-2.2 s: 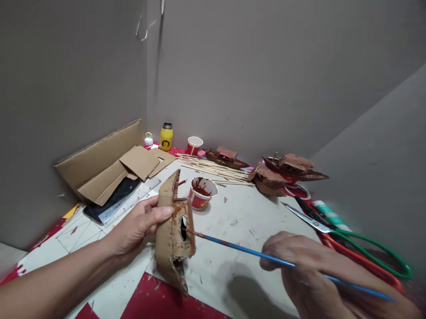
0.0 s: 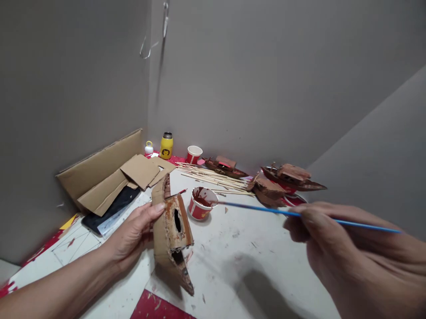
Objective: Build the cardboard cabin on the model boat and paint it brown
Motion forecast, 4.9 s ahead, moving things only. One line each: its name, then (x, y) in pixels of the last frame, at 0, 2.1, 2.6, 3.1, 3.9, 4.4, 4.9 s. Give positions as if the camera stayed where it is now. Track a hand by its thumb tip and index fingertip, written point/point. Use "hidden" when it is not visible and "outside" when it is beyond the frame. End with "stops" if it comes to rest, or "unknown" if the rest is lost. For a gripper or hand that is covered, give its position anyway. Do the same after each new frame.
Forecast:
blue paintbrush: (300, 215) (263, 264) (269, 257) (278, 254) (225, 190) (215, 200) (233, 198)
left hand: (165, 205)/(171, 205) (173, 214)/(178, 200) (173, 212)/(178, 202) (167, 205)/(174, 205) (163, 200)/(171, 202) stops
right hand: (292, 211)/(291, 217) (266, 266)/(264, 272) (270, 258)/(266, 265) (283, 250)/(281, 253) (225, 188)/(221, 194) (213, 198)/(214, 201) (236, 195)/(234, 200)

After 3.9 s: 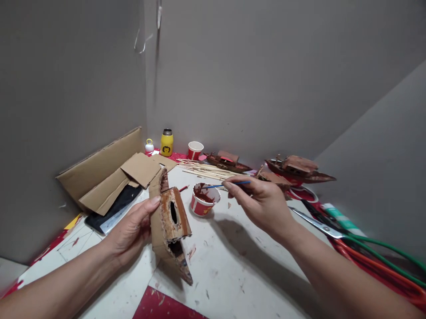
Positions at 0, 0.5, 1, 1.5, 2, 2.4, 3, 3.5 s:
cardboard model boat with cabin: (168, 223) (169, 227) (168, 221) (170, 225) (171, 231) (173, 233) stops
blue paintbrush: (226, 185) (216, 196) (234, 193) (242, 206) (257, 233) (254, 237) stops
left hand: (162, 198)/(170, 200) (161, 201)/(168, 201) (163, 199)/(169, 198) (164, 201)/(171, 201) (170, 205)/(177, 200) (172, 208)/(179, 203) (174, 210)/(180, 200) (172, 211)/(178, 205)
right hand: (225, 183)/(222, 189) (213, 194)/(215, 197) (237, 190)/(235, 195) unknown

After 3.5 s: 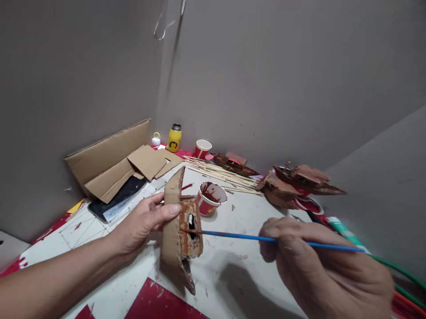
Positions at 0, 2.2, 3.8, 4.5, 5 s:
cardboard model boat with cabin: (180, 229) (180, 231) hidden (179, 244) (179, 245)
blue paintbrush: (272, 239) hidden (280, 222) (270, 214) (262, 212)

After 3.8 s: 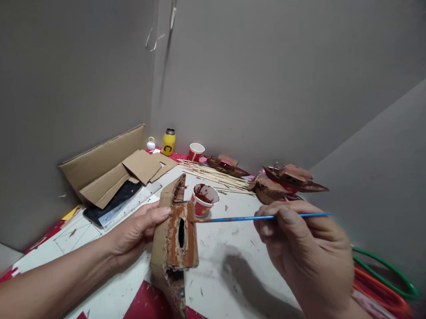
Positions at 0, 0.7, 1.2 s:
blue paintbrush: (262, 218) (254, 212) (247, 210)
right hand: (278, 209)/(275, 212) (280, 206)/(271, 211) (275, 202)/(265, 205)

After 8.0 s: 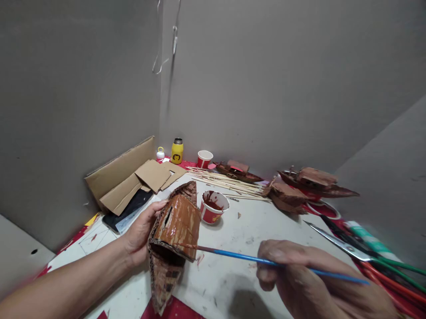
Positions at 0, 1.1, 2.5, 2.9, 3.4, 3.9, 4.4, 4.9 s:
blue paintbrush: (270, 262) (242, 243) (241, 221) (231, 239) (228, 245) (242, 229) (244, 249) (239, 225)
left hand: (171, 203)/(180, 208) (171, 205)/(187, 216) (168, 207)/(186, 219) (170, 206)/(186, 218) (170, 205)/(186, 213) (172, 207)/(184, 218) (172, 208)/(181, 213) (165, 203)/(186, 216)
right hand: (282, 263)/(272, 256) (261, 233)/(250, 236) (258, 214)/(249, 218) (249, 231)/(241, 236) (249, 226)/(242, 235) (266, 220)/(256, 227) (262, 239)/(254, 238) (256, 214)/(249, 220)

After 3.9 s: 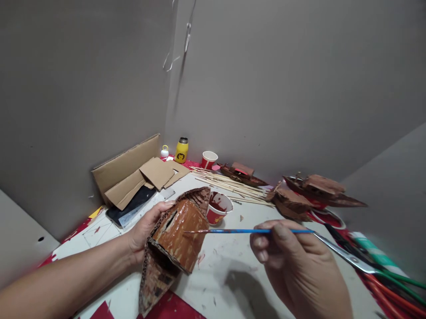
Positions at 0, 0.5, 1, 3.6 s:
cardboard model boat with cabin: (176, 243) (176, 242) (171, 237) (212, 220)
blue paintbrush: (248, 231) (249, 251) (244, 226) (268, 198)
right hand: (274, 224)/(262, 230) (269, 242)/(261, 241) (264, 217)/(254, 223) (253, 250)/(257, 191)

